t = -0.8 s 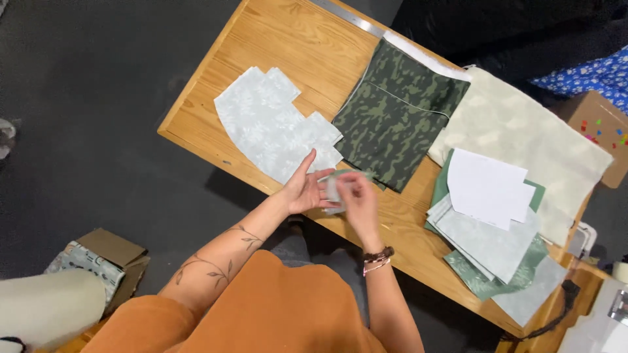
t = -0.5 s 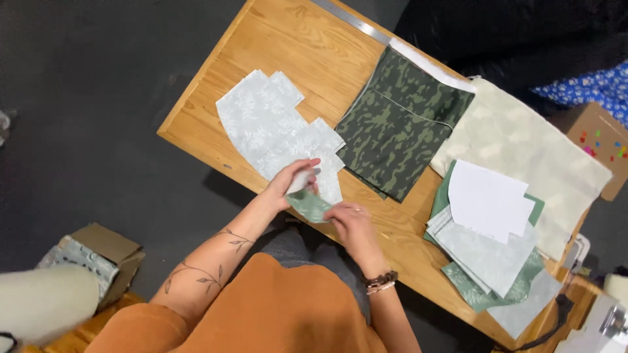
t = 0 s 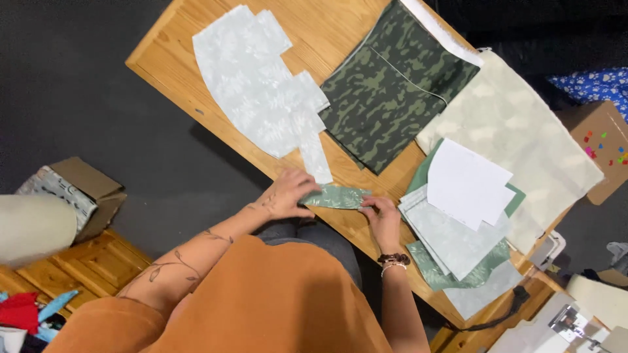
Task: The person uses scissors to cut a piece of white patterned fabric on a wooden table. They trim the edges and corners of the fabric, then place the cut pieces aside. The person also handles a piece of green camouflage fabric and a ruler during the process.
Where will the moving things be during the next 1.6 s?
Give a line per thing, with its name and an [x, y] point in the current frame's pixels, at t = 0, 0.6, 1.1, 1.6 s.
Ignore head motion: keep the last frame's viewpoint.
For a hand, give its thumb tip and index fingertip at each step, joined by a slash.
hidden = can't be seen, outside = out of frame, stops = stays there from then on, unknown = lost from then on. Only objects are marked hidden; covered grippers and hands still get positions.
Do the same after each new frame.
left hand: [317, 215]/[319, 189] [321, 192]/[317, 191] [312, 193]/[306, 188] [312, 193]/[299, 184]
right hand: [362, 208]/[361, 206] [364, 194]/[371, 198] stops

